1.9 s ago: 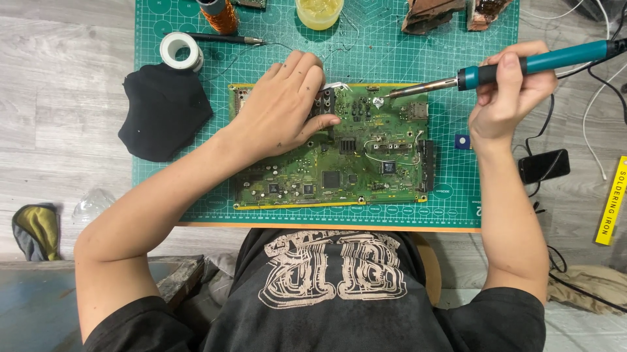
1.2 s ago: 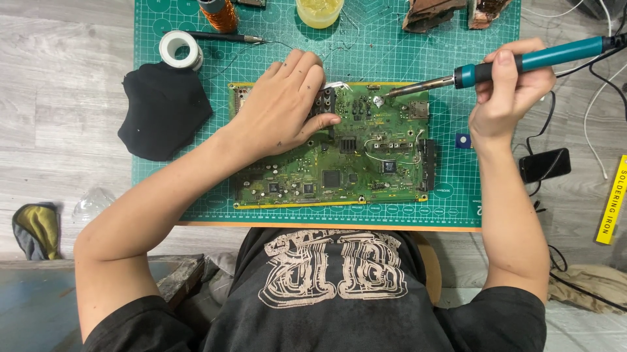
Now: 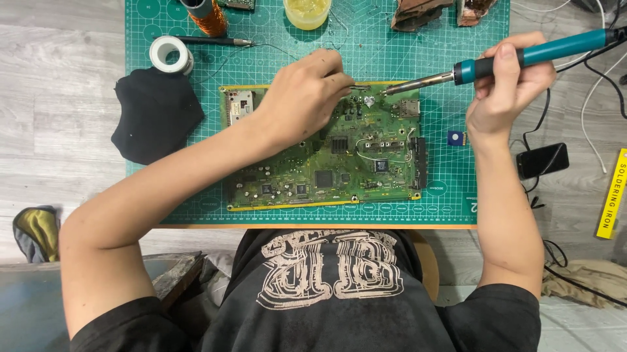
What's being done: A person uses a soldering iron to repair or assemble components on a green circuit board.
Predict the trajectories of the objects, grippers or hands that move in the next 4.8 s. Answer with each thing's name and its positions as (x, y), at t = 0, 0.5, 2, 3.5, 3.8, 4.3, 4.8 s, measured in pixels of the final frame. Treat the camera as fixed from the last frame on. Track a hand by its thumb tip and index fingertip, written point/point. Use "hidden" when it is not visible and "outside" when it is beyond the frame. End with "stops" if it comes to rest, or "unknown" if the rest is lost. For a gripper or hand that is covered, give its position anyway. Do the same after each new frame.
teal soldering iron: (506, 63) (493, 65) (498, 64) (488, 69) stops
left hand: (349, 88)/(346, 82) (344, 92)/(348, 87) (347, 93)/(350, 92) (347, 92)/(348, 90) (348, 90)/(349, 85) (349, 103)/(350, 103) (351, 104)/(345, 108)
right hand: (506, 47)/(493, 58) (491, 50)/(480, 59) (507, 46)/(494, 57) (490, 53)/(480, 59) (499, 52)/(488, 62) (489, 51)/(480, 58) (489, 53)/(479, 59)

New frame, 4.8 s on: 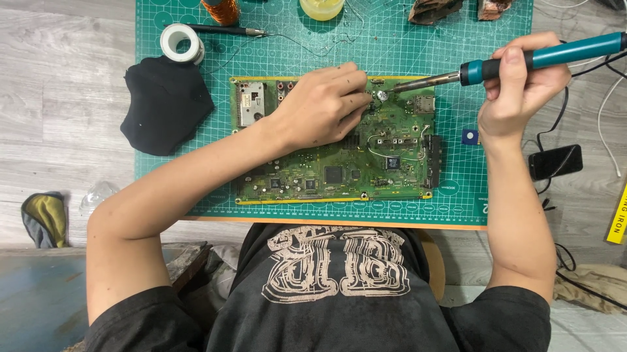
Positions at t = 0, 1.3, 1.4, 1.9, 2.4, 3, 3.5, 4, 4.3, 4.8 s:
right hand: (514, 49)/(501, 56) (517, 52)/(505, 56) (518, 51)/(505, 57) (512, 56)/(500, 61) (513, 57)/(500, 62) (511, 61)/(500, 63) (511, 60)/(499, 62) (510, 59)/(498, 61) (510, 58)/(498, 63) (510, 64)/(500, 67)

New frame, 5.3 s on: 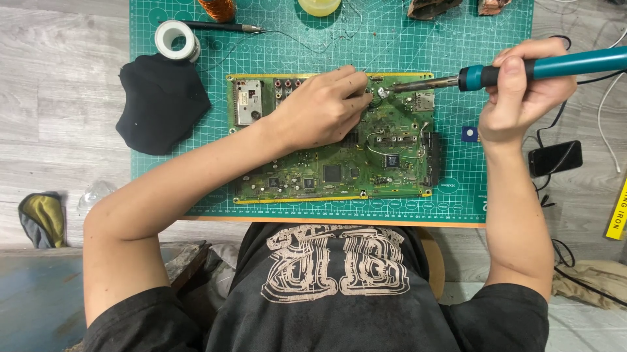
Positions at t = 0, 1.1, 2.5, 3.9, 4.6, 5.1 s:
teal soldering iron: (513, 71) (508, 80) (508, 90) (512, 90) (536, 69) (532, 69)
left hand: (362, 101)/(355, 104) (363, 101)/(354, 106) (362, 102)/(355, 104) (361, 100)/(349, 108) (366, 88)/(367, 78) (354, 82)/(370, 78)
right hand: (513, 60)/(503, 61) (490, 68)/(484, 73) (496, 78)/(489, 78) (501, 78)/(495, 77) (545, 54)/(533, 56) (536, 53)/(527, 55)

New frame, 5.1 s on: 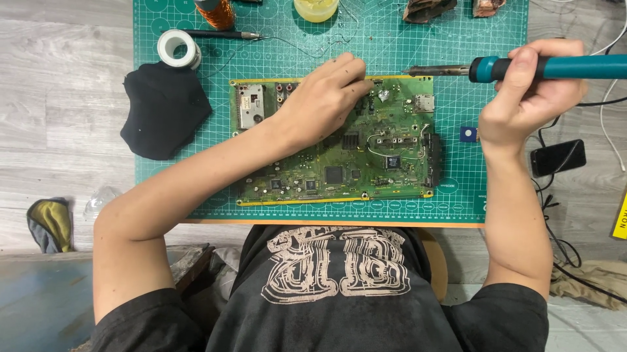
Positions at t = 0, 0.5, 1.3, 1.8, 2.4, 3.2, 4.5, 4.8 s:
metal tweezers: (372, 83) (371, 82) (365, 84) (364, 87) (361, 88) (357, 89) (366, 83) (369, 84)
left hand: (351, 85)/(367, 81) (354, 88)/(368, 85) (363, 92)/(363, 81) (363, 96)/(360, 86) (357, 108)/(343, 112) (353, 91)/(355, 90) (352, 98)/(362, 90) (357, 91)/(363, 86)
right hand: (527, 53)/(520, 55) (531, 53)/(521, 54) (530, 52)/(517, 56) (529, 52)/(517, 56) (532, 53)/(518, 54) (537, 43)/(518, 51) stops

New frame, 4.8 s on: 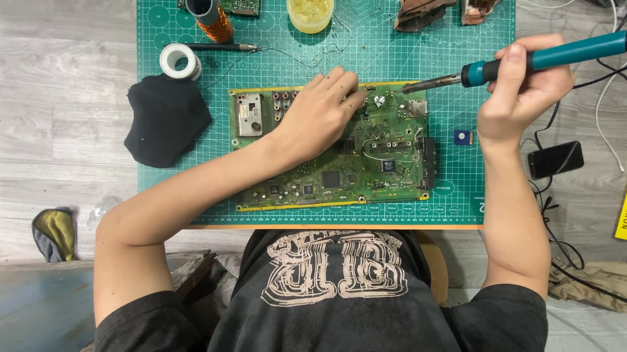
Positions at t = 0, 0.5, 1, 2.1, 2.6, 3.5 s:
teal soldering iron: (515, 65) (510, 67) (509, 68) (493, 84) (494, 75) (492, 69)
left hand: (351, 97)/(357, 92) (342, 106)/(347, 102) (341, 106)/(351, 100) (345, 111)/(351, 100) stops
right hand: (517, 48)/(505, 53) (516, 50)/(501, 56) (513, 54)/(497, 58) (477, 74)/(471, 77) (486, 62)/(479, 66) (491, 53)/(482, 59)

